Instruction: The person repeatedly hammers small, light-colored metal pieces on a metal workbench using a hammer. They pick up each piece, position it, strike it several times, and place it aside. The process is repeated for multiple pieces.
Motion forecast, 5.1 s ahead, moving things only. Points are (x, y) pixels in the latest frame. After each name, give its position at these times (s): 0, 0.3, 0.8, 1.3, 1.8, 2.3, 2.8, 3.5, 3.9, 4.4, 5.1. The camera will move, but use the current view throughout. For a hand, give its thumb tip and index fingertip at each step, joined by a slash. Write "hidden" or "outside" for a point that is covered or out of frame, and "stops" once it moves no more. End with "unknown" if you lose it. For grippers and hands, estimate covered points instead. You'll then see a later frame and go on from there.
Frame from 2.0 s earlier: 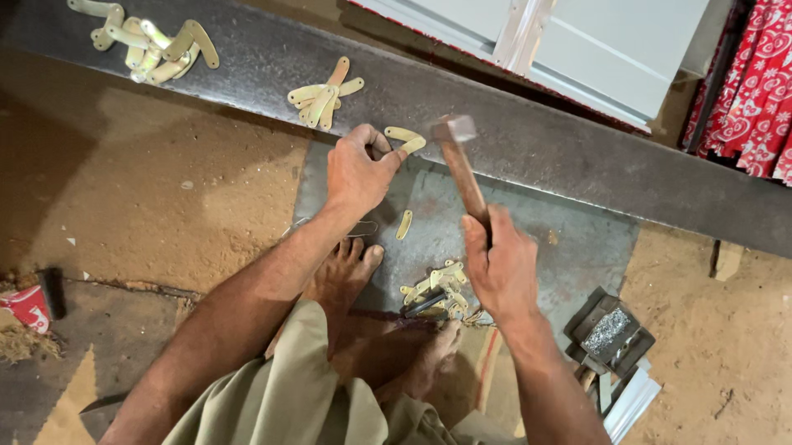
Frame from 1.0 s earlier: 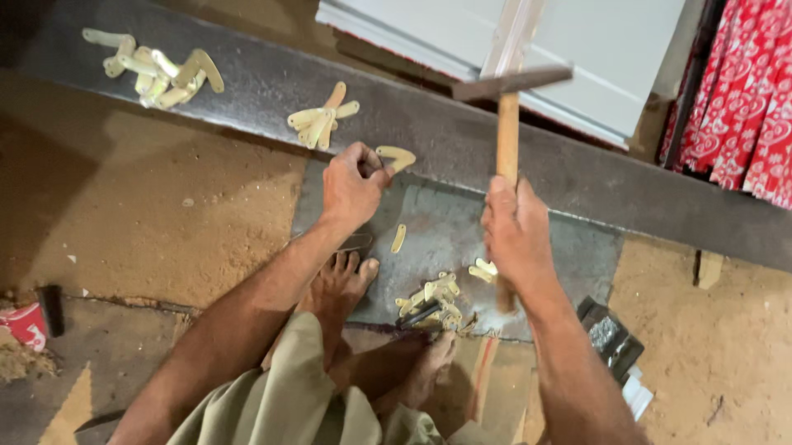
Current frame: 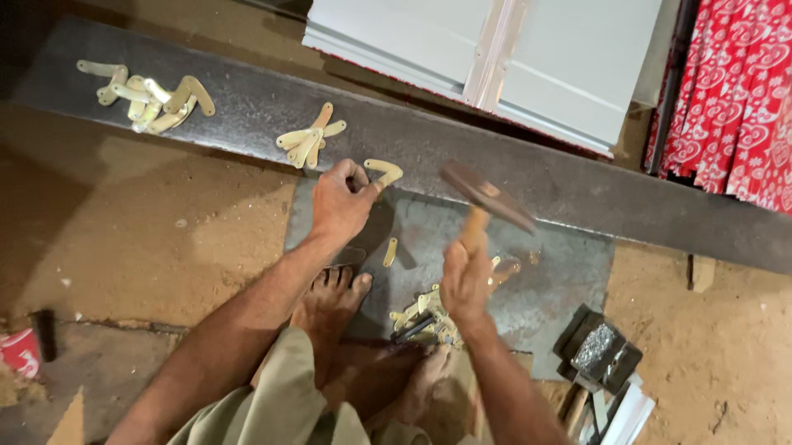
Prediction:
wooden-handled hammer: (475, 225) (471, 155) (440, 196) (473, 212) (433, 180) (417, 352) (408, 348) stops
V-shaped brass hinge: (386, 172) (385, 172) (385, 172) (375, 161) (377, 163) (295, 129) (288, 126) (273, 121) (271, 117) (271, 117) hidden
bunch of brass hinges: (151, 99) (151, 99) (151, 99) (151, 99) (151, 99) (151, 99) (151, 99) (151, 99) (144, 89) (89, 192) (100, 210)
small bunch of brass hinges: (309, 138) (309, 138) (309, 138) (309, 138) (309, 138) (309, 138) (309, 138) (309, 138) (309, 138) (309, 138) (230, 108)
curved brass strip: (390, 252) (390, 252) (390, 252) (390, 252) (390, 252) (390, 252) (396, 249) (406, 246) (426, 174) (427, 175) (415, 170)
left hand: (377, 186)/(362, 192) (378, 185)/(362, 190) (378, 185)/(362, 190) (377, 182)/(363, 190) (375, 182)/(361, 183) (299, 155)/(280, 123) (298, 153)/(273, 123) (279, 143)/(266, 104) (219, 113)/(161, 57) (117, 183)/(100, 166) (259, 128)/(244, 103)
right hand: (459, 230)/(452, 239) (463, 189)/(482, 193) (451, 224)/(475, 223) (457, 233)/(459, 231) (448, 209)/(469, 208) (416, 364)/(433, 375) (379, 268)/(390, 236) (418, 243)/(411, 242) (434, 176)/(439, 168) (431, 181)/(436, 174) (417, 176)/(422, 167)

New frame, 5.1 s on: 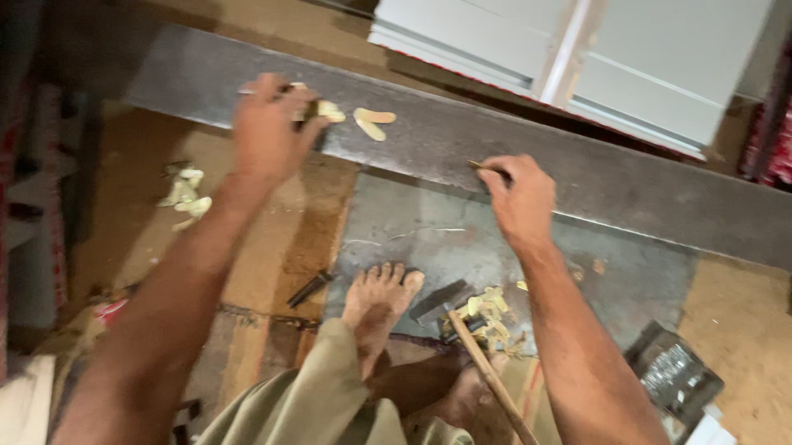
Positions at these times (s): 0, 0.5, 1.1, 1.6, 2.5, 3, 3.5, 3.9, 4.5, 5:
wooden-handled hammer: (475, 354) (475, 354) (544, 212) (504, 196) (552, 226) (549, 234) (563, 190) (559, 198) (491, 369) (491, 369)
curved brass strip: (480, 166) (456, 163) (459, 159) (453, 157) (467, 159) (473, 157) (473, 158) (473, 158) (418, 180) (377, 196)
left hand: (327, 123)/(314, 99) (443, 198)/(443, 154) (429, 201)/(441, 153) (427, 189)/(440, 152) (461, 167)/(463, 144) (465, 140)/(464, 132) (462, 147)/(457, 140) (459, 143)/(457, 137) (461, 176)/(451, 164) (414, 287)/(404, 285)
right hand: (480, 172)/(486, 163) (489, 295)/(496, 283) (524, 231)/(539, 235) (499, 217)/(516, 225) (537, 253)/(552, 261) (547, 272)/(564, 271) (550, 234)/(552, 237) (540, 238)/(543, 247) (526, 359)/(533, 353) (646, 371)/(648, 368)

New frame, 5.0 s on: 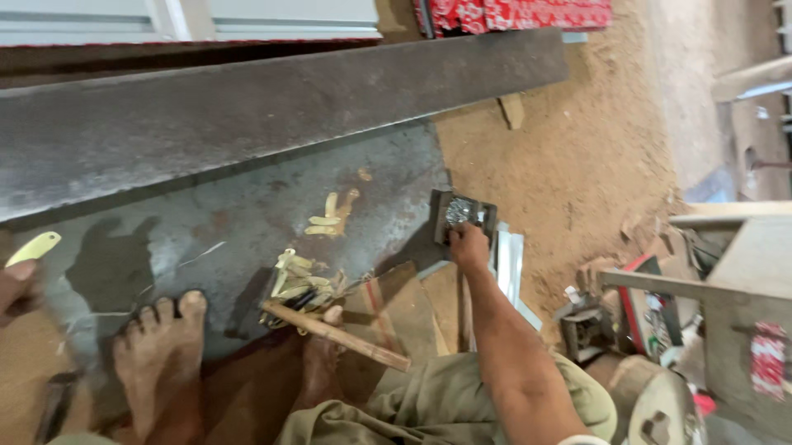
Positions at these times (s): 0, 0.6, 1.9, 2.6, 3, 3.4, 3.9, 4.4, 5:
wooden-handled hammer: (322, 330) (322, 330) (304, 311) (271, 305) (278, 326) (278, 326) (278, 326) (286, 284) (216, 145)
curved brass strip: (33, 248) outside outside outside outside stops
curved brass strip: hidden hidden hidden hidden (326, 219) (332, 209) (251, 219) (175, 137) (174, 134)
left hand: (185, 311)/(174, 315) outside (64, 159)/(64, 154) (63, 165)/(27, 161) (164, 230)/(156, 231) (218, 255)/(208, 250) (229, 223)/(233, 225) (157, 133)/(145, 125) (153, 132)/(137, 128)
right hand: (450, 230)/(451, 227) (416, 173)/(416, 168) (343, 326)/(358, 315) (319, 325)/(327, 306) (340, 228)/(340, 214) (341, 225)/(341, 214) (273, 235)/(285, 224) (304, 294)/(313, 275) (247, 174)/(273, 168)

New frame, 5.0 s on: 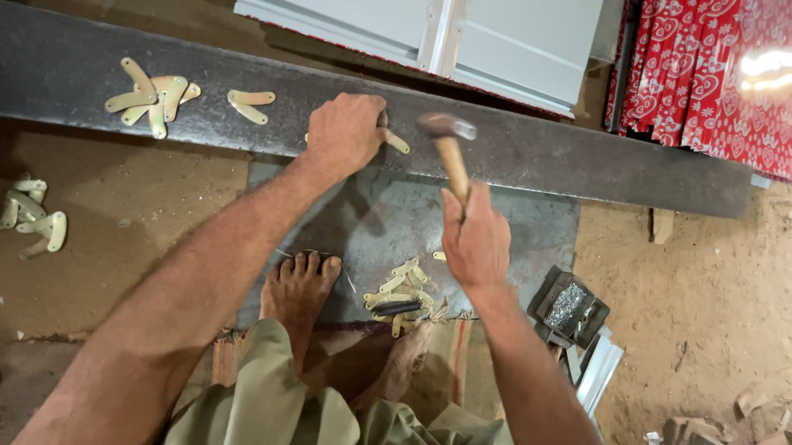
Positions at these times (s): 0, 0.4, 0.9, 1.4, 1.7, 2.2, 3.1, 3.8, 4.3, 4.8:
wooden-handled hammer: (455, 171) (470, 177) (471, 179) (474, 190) (470, 180) (469, 147) (475, 198) (473, 202) (458, 202) (422, 175)
curved brass strip: (307, 137) (307, 137) (307, 137) (307, 137) (307, 137) (307, 137) hidden (323, 132) (314, 134) (303, 131)
curved brass strip: (396, 142) (396, 141) (402, 139) (402, 133) (401, 133) (400, 130) (352, 106) (334, 141) (336, 146) (335, 148)
left hand: (384, 135)/(375, 128) (389, 131)/(377, 120) (403, 142)/(397, 125) (401, 113)/(396, 106) (396, 118)/(389, 110) (393, 116)/(390, 102) (336, 96)/(340, 94) (319, 140)/(317, 141) (326, 151)/(319, 157) (325, 154)/(316, 157)
right hand: (444, 196)/(461, 198) (445, 192)/(460, 195) (457, 202)/(469, 215) (466, 206)/(477, 219) (455, 188)/(461, 193) (452, 182)/(464, 192) (459, 217)/(470, 227) (459, 217)/(468, 231) (450, 217)/(460, 234) (423, 204)/(442, 213)

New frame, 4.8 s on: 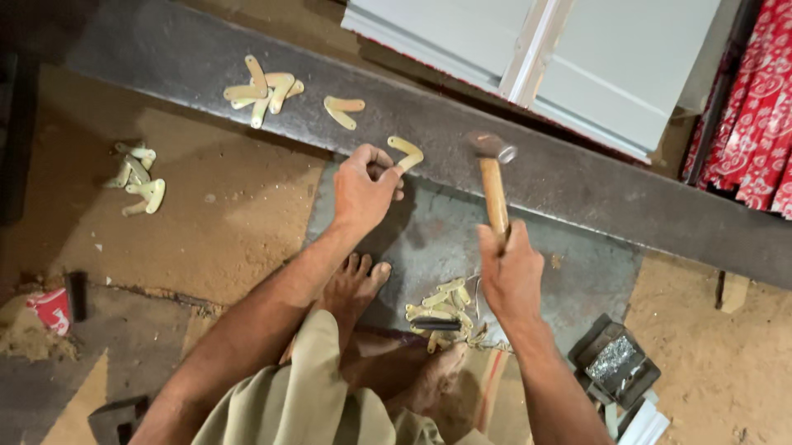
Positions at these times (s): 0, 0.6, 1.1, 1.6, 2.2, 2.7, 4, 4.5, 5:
wooden-handled hammer: (495, 200) (486, 145) (476, 208) (499, 133) (491, 222) (476, 178) (416, 310) stops
curved brass strip: (402, 145) (403, 144) (404, 143) (402, 147) (401, 147) (397, 145) (376, 130) (338, 114) (341, 107)
left hand: (399, 166)/(390, 167) (399, 167)/(386, 175) (399, 164)/(386, 174) (400, 167)/(384, 178) (400, 165)/(387, 174) (399, 165)/(382, 176) (328, 159)/(313, 143) (247, 110)/(228, 77) (237, 98)/(217, 81)
right hand: (486, 229)/(502, 241) (487, 175)/(497, 198) (472, 235)/(473, 251) (496, 176)/(505, 184) (471, 234)/(479, 231) (479, 206)/(506, 209) (381, 147)/(382, 144) (349, 122)/(363, 100) (348, 117)/(363, 99)

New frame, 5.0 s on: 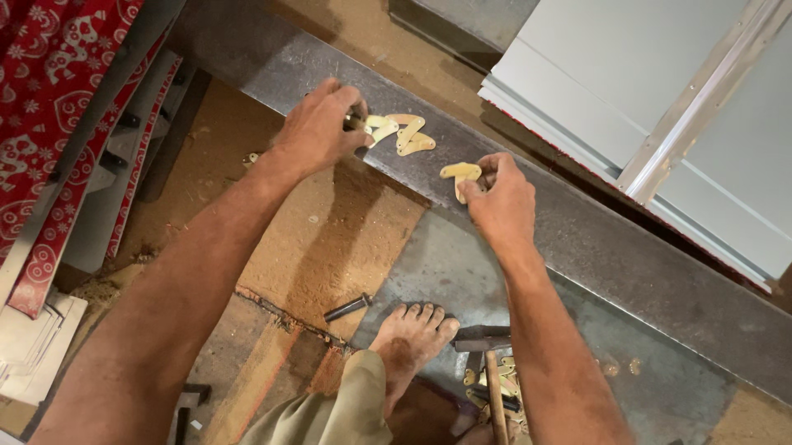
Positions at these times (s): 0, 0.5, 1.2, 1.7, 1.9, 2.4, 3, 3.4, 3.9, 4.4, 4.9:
wooden-handled hammer: (494, 388) (494, 388) outside stops
small bunch of brass hinges: (390, 131) (377, 134) stops
V-shaped brass hinge: (462, 178) (448, 187) stops
heap of loose brass strips: (505, 386) (505, 386) (505, 386) (510, 393) (513, 392) (513, 381) (509, 375) (507, 375) (519, 393) (509, 376) (489, 352)
left hand: (369, 144)/(356, 127) (344, 153)/(342, 142) (465, 386)/(474, 363) (482, 422)/(480, 372) (505, 401)/(503, 356) (490, 397)/(509, 357) (491, 386)/(511, 357) (505, 374)/(519, 364) (538, 371)/(529, 354) (516, 315)/(536, 333) (507, 313)/(512, 325)
right hand: (466, 183)/(482, 168) (512, 276)/(531, 279) (583, 432)/(588, 413) (561, 442)/(549, 418) (555, 394)/(570, 361) (504, 418)/(537, 382) (513, 408)/(528, 368) (516, 396)/(512, 365) (524, 382)/(526, 366) (529, 409)/(570, 406) (515, 380)/(524, 371)

